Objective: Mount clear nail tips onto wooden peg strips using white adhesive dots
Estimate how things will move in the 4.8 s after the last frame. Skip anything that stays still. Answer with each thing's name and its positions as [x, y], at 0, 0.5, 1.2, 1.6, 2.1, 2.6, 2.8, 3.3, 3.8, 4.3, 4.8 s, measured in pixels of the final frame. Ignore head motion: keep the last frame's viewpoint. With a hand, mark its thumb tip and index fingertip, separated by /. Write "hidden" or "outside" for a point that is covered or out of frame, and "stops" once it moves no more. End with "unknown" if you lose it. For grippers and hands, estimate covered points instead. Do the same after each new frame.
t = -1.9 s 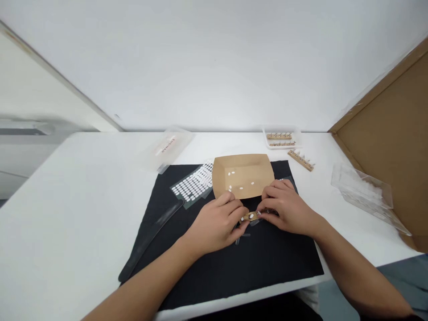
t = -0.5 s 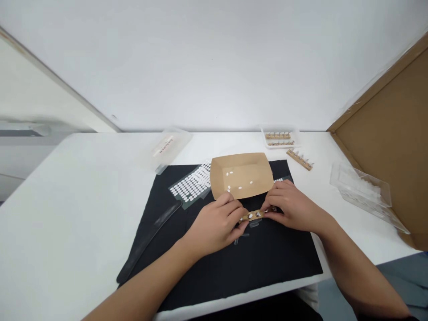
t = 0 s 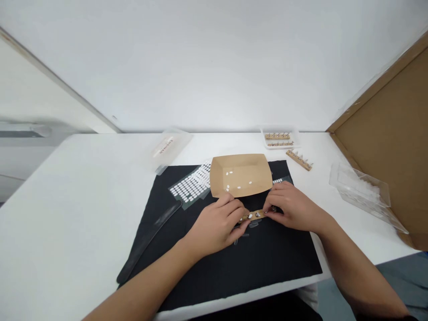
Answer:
clear nail tip: hidden hidden [254, 216] [252, 219] [252, 220] [251, 218] [251, 219] [251, 214] [249, 212] [247, 213] [245, 216]
right hand: [267, 212]/[267, 215] [268, 212]/[267, 216] [251, 229]/[249, 219] [254, 225]/[255, 222] [255, 224]/[255, 225] [252, 222]/[253, 225] [255, 225]/[254, 229] [253, 216]/[254, 216] [256, 212]/[254, 215] [255, 212]/[254, 216] [251, 216]/[250, 218]

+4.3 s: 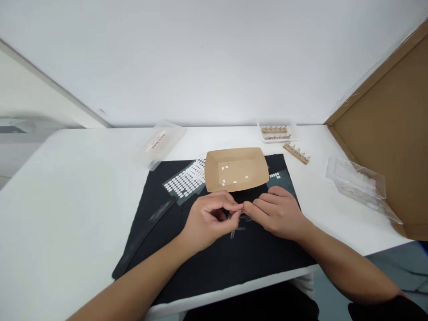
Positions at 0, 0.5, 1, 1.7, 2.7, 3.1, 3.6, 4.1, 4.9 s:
right hand: [250, 206]/[250, 210] [246, 209]/[246, 212] [244, 212]/[245, 213] [243, 213]/[244, 213] [246, 209]/[248, 208] stops

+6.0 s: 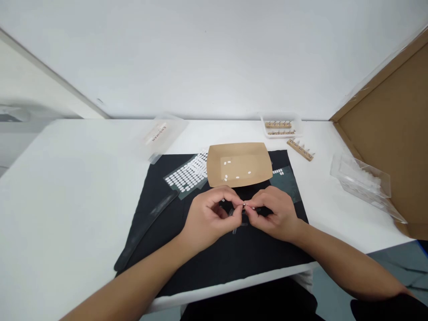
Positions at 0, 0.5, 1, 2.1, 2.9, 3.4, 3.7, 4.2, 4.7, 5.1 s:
left hand: [242, 208]/[242, 208] [244, 209]/[244, 208] [243, 208]/[243, 211] [244, 212]/[243, 212] [251, 210]/[246, 210] [245, 208]/[247, 204] [245, 206]/[246, 205] [243, 204]/[244, 206] [243, 205]/[240, 210] [241, 208]/[239, 212]

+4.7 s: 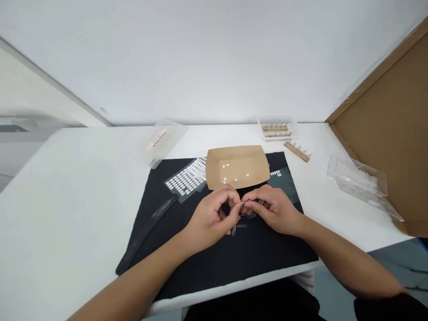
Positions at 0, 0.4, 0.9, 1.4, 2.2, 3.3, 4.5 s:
clear nail tip: [242, 203] [241, 205] [243, 207] [242, 206] [240, 208] [240, 208] [255, 188]
right hand: [244, 204]/[241, 209] [246, 204]/[241, 212] [246, 203]/[241, 211] [245, 204]/[242, 212] [242, 210]/[238, 211] [243, 209]/[238, 210] [253, 193]/[249, 190]

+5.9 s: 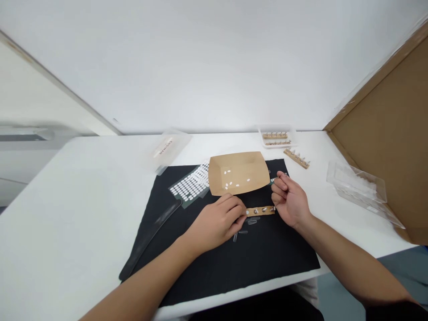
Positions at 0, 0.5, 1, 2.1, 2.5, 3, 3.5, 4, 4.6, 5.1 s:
clear nail tip: [281, 174] [280, 171] [253, 203] [247, 210] [247, 210] [246, 209] [247, 211] hidden hidden hidden
left hand: [245, 215]/[246, 215] [244, 216]/[246, 215] [243, 220]/[247, 209] [241, 214]/[240, 212] [240, 214]/[239, 212] [240, 214]/[238, 213] [239, 214]/[240, 213] [242, 215]/[241, 214] [238, 209]/[237, 208] [238, 208]/[237, 209]
right hand: [279, 173]/[280, 176] [282, 168]/[278, 171] [255, 202]/[248, 201] [246, 216]/[243, 204] [250, 213]/[244, 206] [250, 212]/[244, 207] [283, 176]/[281, 170] [277, 179]/[272, 167] [282, 176]/[274, 167] [310, 162]/[314, 150]

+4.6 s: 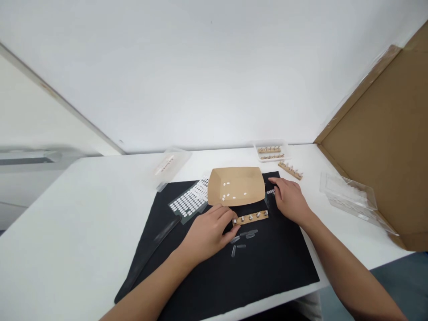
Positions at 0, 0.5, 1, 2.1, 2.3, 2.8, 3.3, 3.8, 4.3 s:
left hand: [237, 223]/[235, 221] [236, 221]/[236, 222] [236, 220]/[235, 220] [239, 230]/[243, 228] [239, 231]/[238, 228] [240, 235]/[244, 235] [241, 234]/[244, 237] [241, 234]/[240, 237] [240, 231]/[242, 227]
right hand: [277, 188]/[270, 180] [302, 174]/[305, 163] [308, 175]/[309, 167] [260, 219]/[251, 218] [249, 231]/[239, 226] [245, 236]/[235, 227] [246, 236]/[234, 225] [242, 237]/[237, 233] [244, 236]/[241, 234]

